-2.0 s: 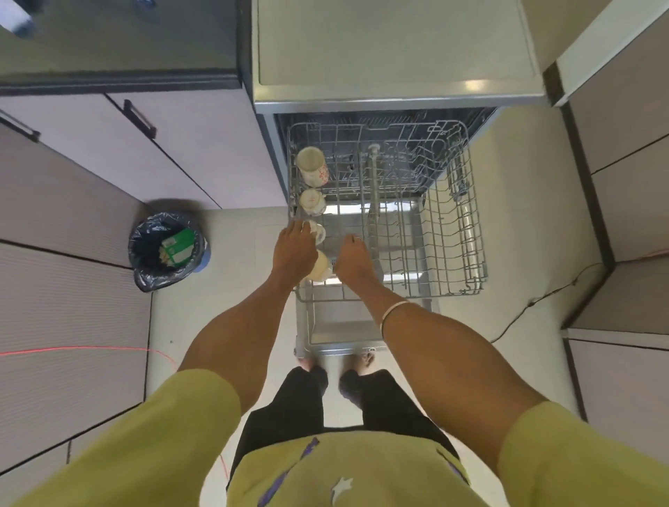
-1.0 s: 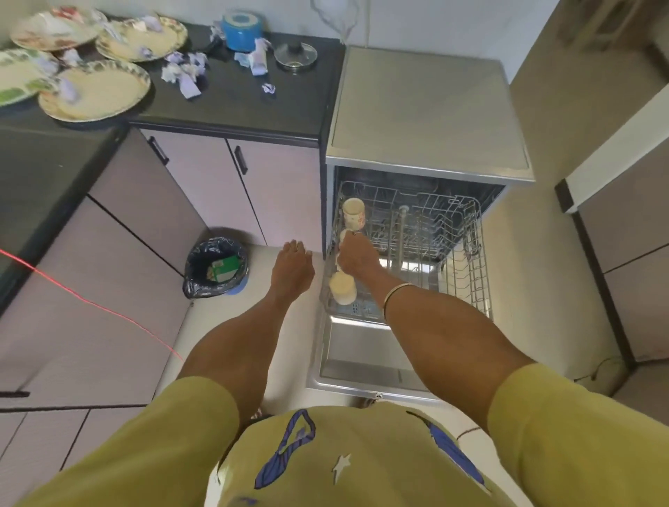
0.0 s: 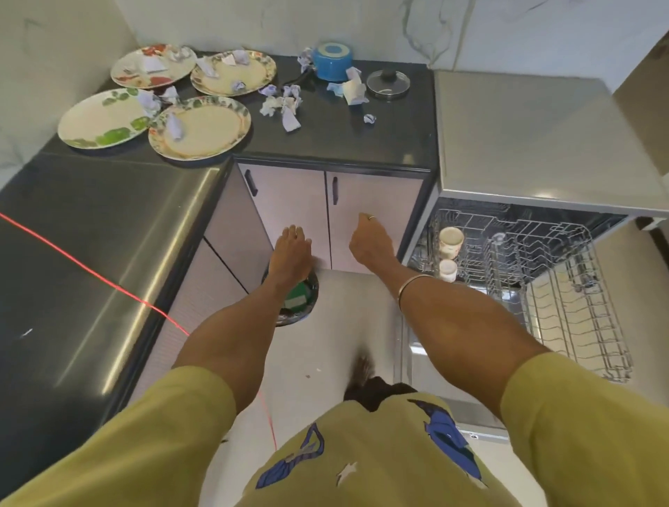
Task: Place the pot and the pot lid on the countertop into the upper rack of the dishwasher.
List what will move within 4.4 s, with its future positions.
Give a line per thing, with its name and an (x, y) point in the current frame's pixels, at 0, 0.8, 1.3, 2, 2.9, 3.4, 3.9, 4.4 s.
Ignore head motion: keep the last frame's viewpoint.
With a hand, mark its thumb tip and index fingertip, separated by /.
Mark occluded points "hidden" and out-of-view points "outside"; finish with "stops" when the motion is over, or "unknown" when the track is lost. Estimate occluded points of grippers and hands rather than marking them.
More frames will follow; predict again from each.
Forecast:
blue saucepan with black handle: (332, 61) (332, 61) (332, 61) (332, 61) (334, 54) (338, 46) (343, 57) (343, 102)
glass pot lid with black knob: (388, 83) (388, 83) (388, 83) (386, 83) (388, 85) (391, 73) (394, 86) (399, 124)
left hand: (299, 248)/(299, 251) (319, 138)/(314, 137) (331, 85)/(324, 81) (310, 73)/(305, 72) (312, 71)/(308, 62) (312, 61)/(310, 53) (313, 75)/(312, 64) (309, 127)/(309, 118)
right hand: (364, 236)/(361, 227) (368, 135)/(369, 132) (375, 86)/(379, 77) (374, 71)/(385, 58) (382, 71)/(391, 60) (384, 59)/(394, 49) (389, 74)/(398, 64) (397, 114)/(404, 101)

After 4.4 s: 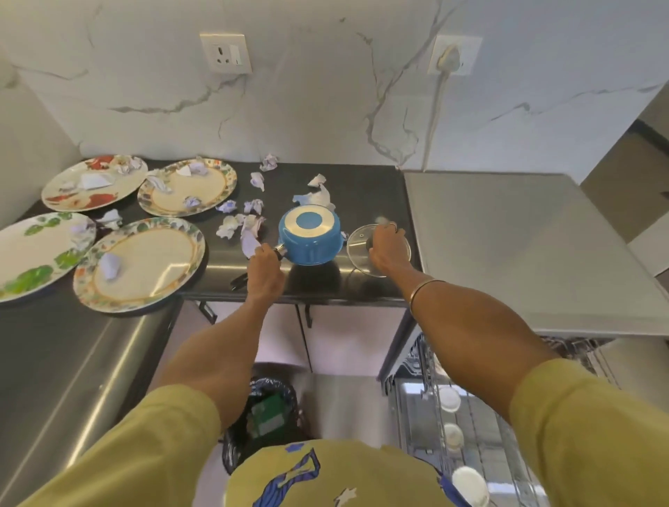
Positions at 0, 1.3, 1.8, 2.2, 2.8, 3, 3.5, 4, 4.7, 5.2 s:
blue saucepan with black handle: (310, 233) (345, 459) outside outside (586, 457) (582, 426) (576, 394) (564, 387) (537, 389) (533, 390)
glass pot lid with black knob: (376, 249) outside outside outside outside outside (659, 465) (624, 464) (592, 469) (589, 469)
left hand: (272, 268)/(271, 256) (274, 506)/(283, 484) outside outside (527, 495)/(527, 476) (530, 467)/(529, 449) (554, 441)/(536, 426) (554, 437)/(534, 421) (520, 435)/(506, 417) (515, 442)/(498, 426)
right hand: (374, 247)/(381, 231) outside/(451, 497) outside outside outside outside outside/(664, 446) (625, 471)/(623, 443) (595, 485)/(589, 453) (588, 480)/(584, 452)

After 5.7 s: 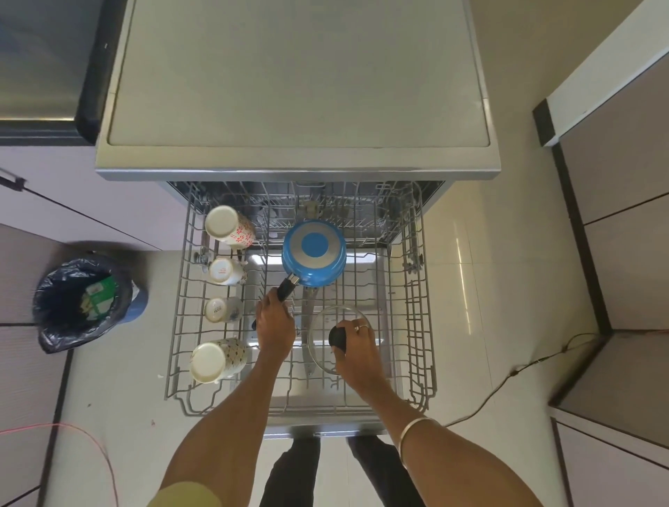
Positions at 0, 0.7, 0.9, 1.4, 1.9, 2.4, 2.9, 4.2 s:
blue saucepan with black handle: (315, 253) (305, 264) stops
upper wire dishwasher rack: (305, 298) (305, 298) (305, 298) (305, 298) (309, 293) (310, 291) (313, 275) (306, 228)
left hand: (283, 307)/(276, 293) (294, 341)/(284, 319) (303, 351)/(296, 334) (280, 414)/(288, 404) (269, 435)/(282, 416) (271, 427)/(286, 412) (276, 402)/(290, 386) (284, 296)/(287, 281)
right hand: (335, 348)/(338, 325) (341, 357)/(356, 322) (347, 355)/(359, 321) (346, 406)/(343, 378) (337, 429)/(327, 413) (340, 425)/(330, 408) (349, 403)/(333, 388) (337, 299)/(336, 277)

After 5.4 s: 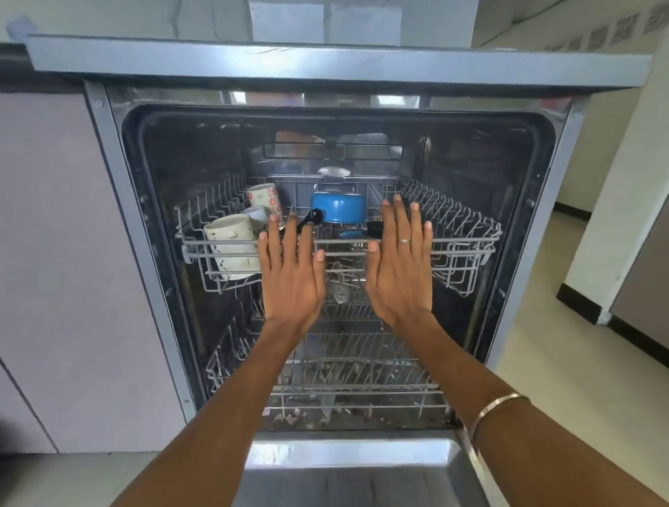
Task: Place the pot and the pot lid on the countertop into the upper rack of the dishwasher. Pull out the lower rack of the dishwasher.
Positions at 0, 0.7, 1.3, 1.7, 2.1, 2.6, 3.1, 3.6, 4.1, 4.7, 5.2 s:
lower wire dishwasher rack: (337, 366) (337, 366) (337, 366) (337, 366) (331, 355) (331, 361) (335, 388) (337, 403) (341, 430) outside outside
left hand: (314, 247)/(302, 222) (312, 247)/(301, 214) (316, 254)/(298, 218) (309, 353)/(313, 336) (317, 350)/(321, 365) (317, 361)/(322, 375) (310, 411)/(318, 423) (307, 459)/(306, 487) outside outside unknown
right hand: (378, 239)/(394, 204) (368, 239)/(386, 203) (360, 247)/(396, 203) (366, 338)/(357, 303) (349, 356)/(350, 359) (351, 373)/(348, 372) (359, 412)/(359, 417) (364, 466)/(365, 470) outside outside unknown

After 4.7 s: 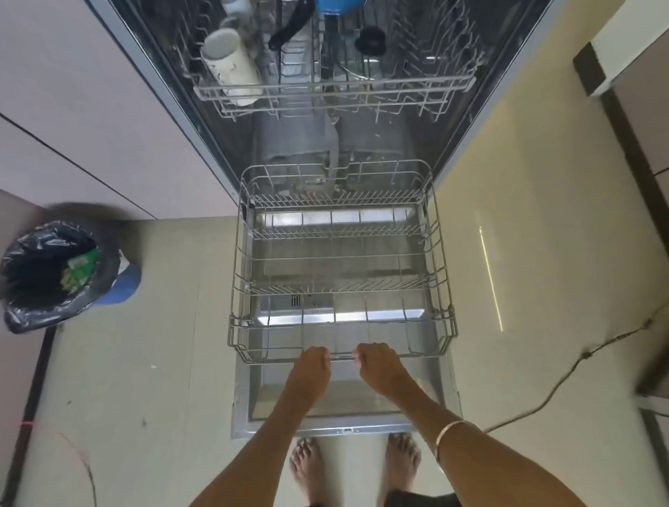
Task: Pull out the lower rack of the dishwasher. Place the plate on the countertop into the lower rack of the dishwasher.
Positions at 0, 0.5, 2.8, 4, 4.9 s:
left hand: (321, 360)/(328, 370) (330, 389)/(329, 369) outside outside outside
right hand: (360, 355)/(356, 354) (370, 378)/(373, 363) outside/(57, 506) outside outside

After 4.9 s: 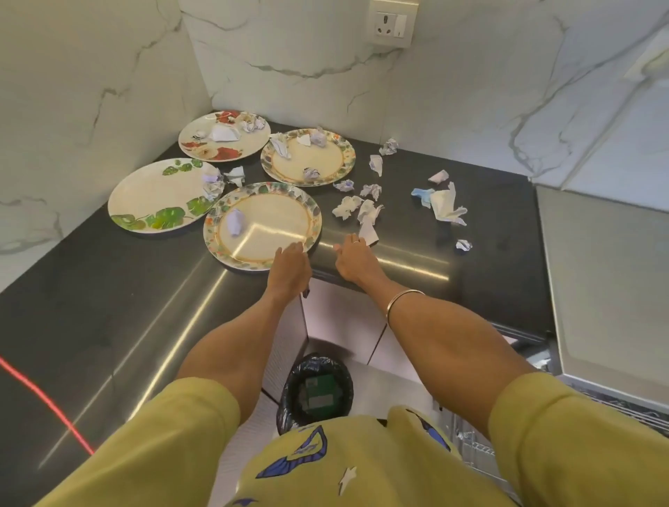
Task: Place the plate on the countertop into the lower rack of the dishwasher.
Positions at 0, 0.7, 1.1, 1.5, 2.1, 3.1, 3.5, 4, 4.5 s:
large cream plate with patterned rim: (262, 225) (262, 225) (263, 229) (264, 232) (264, 207) (285, 153) (281, 155) (288, 142) (357, 199)
cream plate with floral rim: (307, 157) (307, 157) (307, 157) (311, 157) (327, 142) (308, 122) (320, 125) (363, 120) (455, 179)
left hand: (298, 256)/(302, 261) (323, 213)/(310, 209) (321, 212)/(310, 197) (316, 210)/(309, 211) (310, 176)/(302, 167) (274, 97)/(262, 101) (276, 118)/(257, 104) (288, 110)/(277, 98) (368, 166)/(358, 152)
right hand: (339, 247)/(350, 245) (343, 191)/(342, 186) (344, 175)/(349, 174) (338, 173)/(348, 177) (359, 138)/(370, 140) (324, 92)/(320, 92) (340, 106)/(332, 100) (382, 111)/(385, 96) (487, 178)/(487, 157)

